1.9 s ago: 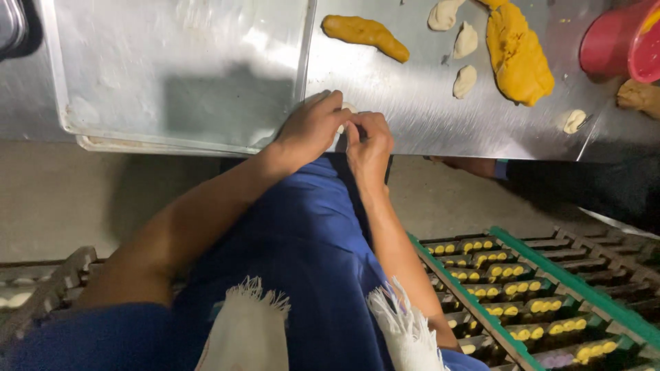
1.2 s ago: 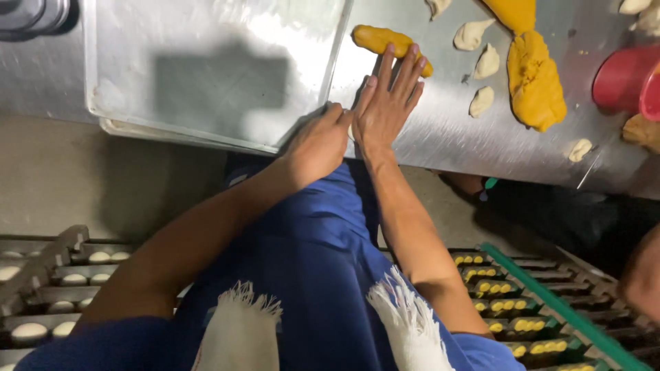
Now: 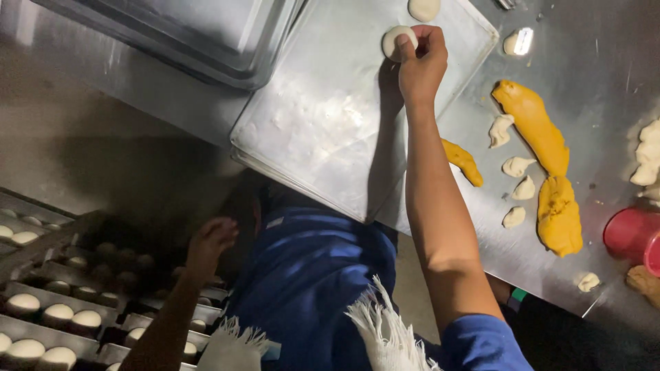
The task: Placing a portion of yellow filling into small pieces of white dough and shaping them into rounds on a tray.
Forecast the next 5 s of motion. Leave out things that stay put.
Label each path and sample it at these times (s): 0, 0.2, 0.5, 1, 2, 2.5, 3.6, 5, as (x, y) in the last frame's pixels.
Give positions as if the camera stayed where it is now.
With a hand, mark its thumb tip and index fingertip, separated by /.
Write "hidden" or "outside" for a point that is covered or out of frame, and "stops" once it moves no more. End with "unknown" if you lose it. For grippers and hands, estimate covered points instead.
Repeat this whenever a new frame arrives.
white dough piece: (398, 42) (398, 43) (416, 48) (393, 40) hidden hidden hidden hidden
white dough piece: (500, 130) (500, 130) (500, 130) (498, 128) (418, 249) (396, 232) (367, 200) (378, 213)
left hand: (228, 230)/(231, 225) (213, 265)/(216, 260) (225, 258)/(228, 253) (261, 217)/(262, 214) (403, 232)/(408, 224) (391, 221)/(390, 213) (364, 190)/(367, 186) (382, 217)/(389, 193)
right hand: (404, 34)/(412, 36) (403, 33)/(418, 24) (414, 61)/(428, 37) (497, 132)/(501, 140) (410, 241)/(410, 222) (394, 230)/(397, 219) (453, 193)/(471, 184) (380, 219)/(388, 208)

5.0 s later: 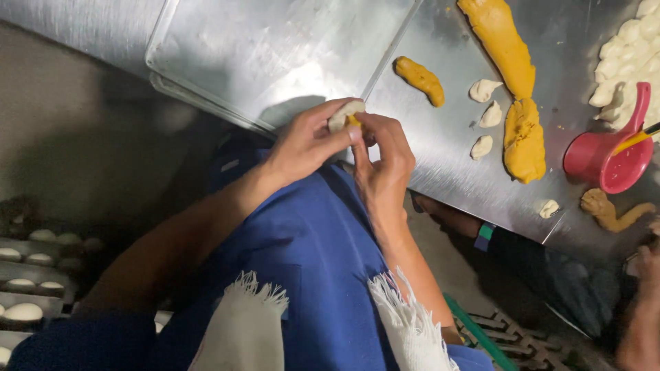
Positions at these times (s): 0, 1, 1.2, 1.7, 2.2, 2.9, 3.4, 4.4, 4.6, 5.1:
white dough piece: (345, 115) (357, 137) (365, 142) (386, 150) (380, 137) (375, 126) (378, 124) (391, 124) (396, 116) (375, 51)
left hand: (352, 131)/(360, 105) (350, 138)/(370, 101) (359, 145)/(362, 111) (374, 156)/(380, 138) (373, 133)/(379, 131) (373, 125)/(375, 119) (356, 114)/(358, 114) (328, 105)/(333, 99) (319, 110)/(325, 103) (258, 103)/(263, 96)
right hand: (350, 130)/(359, 116) (357, 153)/(373, 122) (368, 150)/(380, 138) (384, 156)/(398, 139) (382, 134)/(386, 129) (377, 130)/(381, 125) (422, 92)/(432, 75) (397, 127)/(408, 126) (412, 122)/(430, 110) (328, 72)/(341, 44)

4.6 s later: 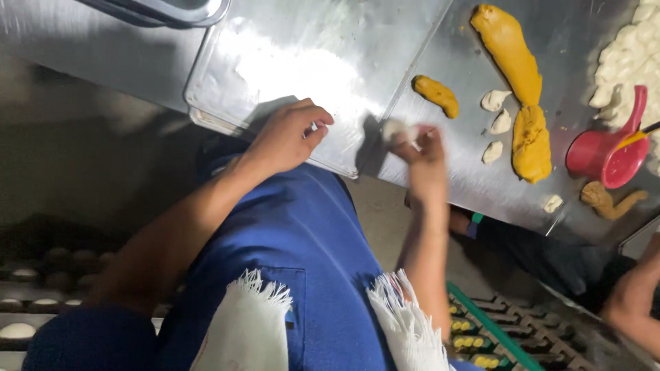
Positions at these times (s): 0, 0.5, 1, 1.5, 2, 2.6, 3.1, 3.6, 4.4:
white dough piece: (396, 132) (375, 72) outside (347, 38) stops
white dough piece: (494, 100) (494, 100) (494, 100) (494, 100) (460, 111) (415, 161) (414, 166) (400, 169) (335, 141)
white dough piece: (493, 151) (493, 151) (493, 151) (480, 155) (484, 161) (493, 172) stops
small yellow filling log: (436, 95) (436, 95) (436, 95) (436, 95) (436, 95) (436, 95) (436, 95) (436, 95) (411, 103)
left hand: (323, 130)/(328, 123) (263, 126)/(268, 120) outside (335, 82)/(343, 58) (402, 151)/(406, 125) (404, 150)/(412, 144) (416, 170)/(421, 129) (400, 164)/(406, 160) (328, 134)/(331, 127)
right hand: (410, 135)/(427, 124) (329, 93)/(342, 66) (411, 147)/(414, 134) (483, 155)/(484, 152) (450, 115)/(464, 121) (420, 167)/(420, 151) (406, 168)/(409, 153) (407, 160)/(403, 156) (421, 117)/(432, 111)

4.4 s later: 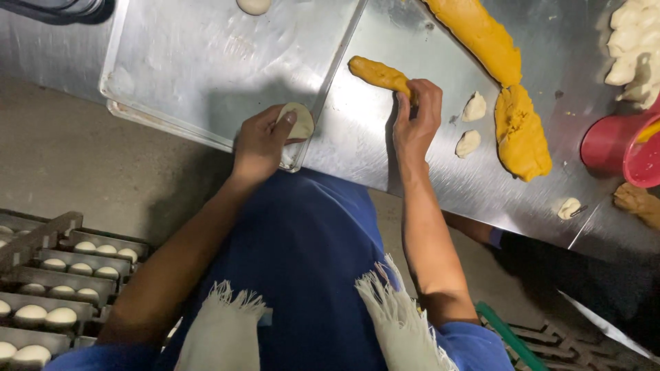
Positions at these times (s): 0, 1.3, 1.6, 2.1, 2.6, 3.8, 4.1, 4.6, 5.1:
white dough piece: (296, 122) (333, 117) (338, 127) (348, 151) (354, 161) (380, 146) (387, 142) (384, 136) (365, 134)
yellow filling portion: hidden (355, 125) (347, 130) (351, 152) hidden hidden hidden hidden hidden
left hand: (292, 115)/(300, 109) (333, 114)/(352, 106) (344, 138)/(356, 108) (354, 157)/(370, 129) (350, 160)/(368, 123) (378, 143)/(375, 140) (380, 143)/(383, 134) (376, 134)/(372, 134) (348, 141)/(354, 127)
right hand: (401, 93)/(410, 85) (357, 132)/(364, 116) (344, 138)/(355, 124) (364, 157)/(376, 137) (354, 175)/(373, 147) (384, 144)/(386, 139) (384, 145)/(386, 130) (378, 146)/(381, 135) (388, 97)/(409, 67)

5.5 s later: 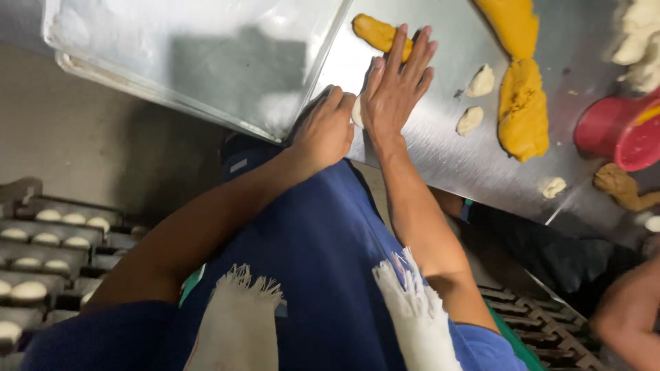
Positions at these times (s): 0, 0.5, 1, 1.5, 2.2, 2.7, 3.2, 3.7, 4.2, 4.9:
white dough piece: (359, 111) (381, 121) outside outside (305, 9) (288, 28) stops
white dough piece: (469, 121) (469, 121) (469, 121) (469, 121) (493, 116) (437, 157) (436, 171) (430, 170) (418, 166) (300, 113)
small yellow filling log: (382, 35) (382, 35) (382, 35) (382, 35) (382, 35) (382, 35) (382, 35) (382, 35) (382, 35) (426, 45)
left hand: (348, 124)/(351, 105) (371, 130)/(379, 119) (269, 6)/outside (293, 6)/outside (288, 54)/(286, 0) (423, 142)/(423, 126) (417, 153)/(424, 141) (417, 163)/(420, 144) (398, 160)/(395, 127) (295, 101)/(304, 95)
right hand: (384, 61)/(408, 28) (400, 115)/(385, 106) (312, 70)/(317, 55) (384, 133)/(382, 123) (486, 117)/(494, 123) (433, 160)/(442, 143) (420, 169)/(428, 161) (412, 162)/(417, 150) (406, 149)/(410, 142) (442, 67)/(454, 60)

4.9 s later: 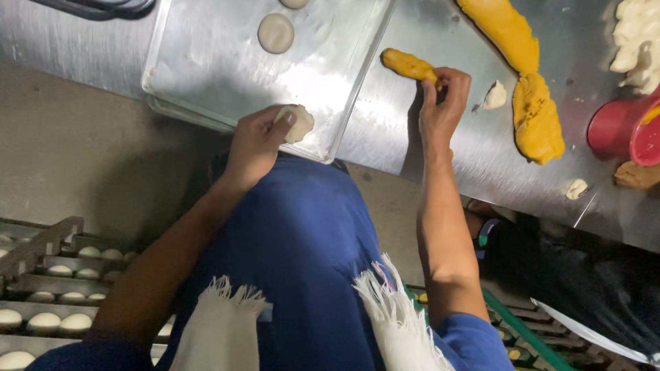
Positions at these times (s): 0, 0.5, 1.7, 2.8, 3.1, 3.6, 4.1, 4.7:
white dough piece: (295, 123) (307, 121) (365, 156) (395, 172) (407, 173) (420, 165) (409, 159) (398, 152)
small yellow filling log: (408, 66) (398, 69) (416, 83) stops
yellow filling portion: hidden hidden (355, 147) (383, 167) hidden hidden hidden hidden
left hand: (293, 118)/(301, 114) (305, 122)/(311, 109) (358, 158)/(370, 133) (373, 171)/(383, 154) (383, 184)/(397, 164) (405, 160)/(403, 154) (397, 147)/(395, 143) (376, 149)/(384, 144)
right hand: (425, 84)/(435, 77) (416, 90)/(421, 81) (358, 165)/(372, 147) (388, 175)/(398, 169) (397, 174)/(402, 166) (404, 156)/(410, 153) (399, 144)/(403, 142) (393, 166)/(400, 145)

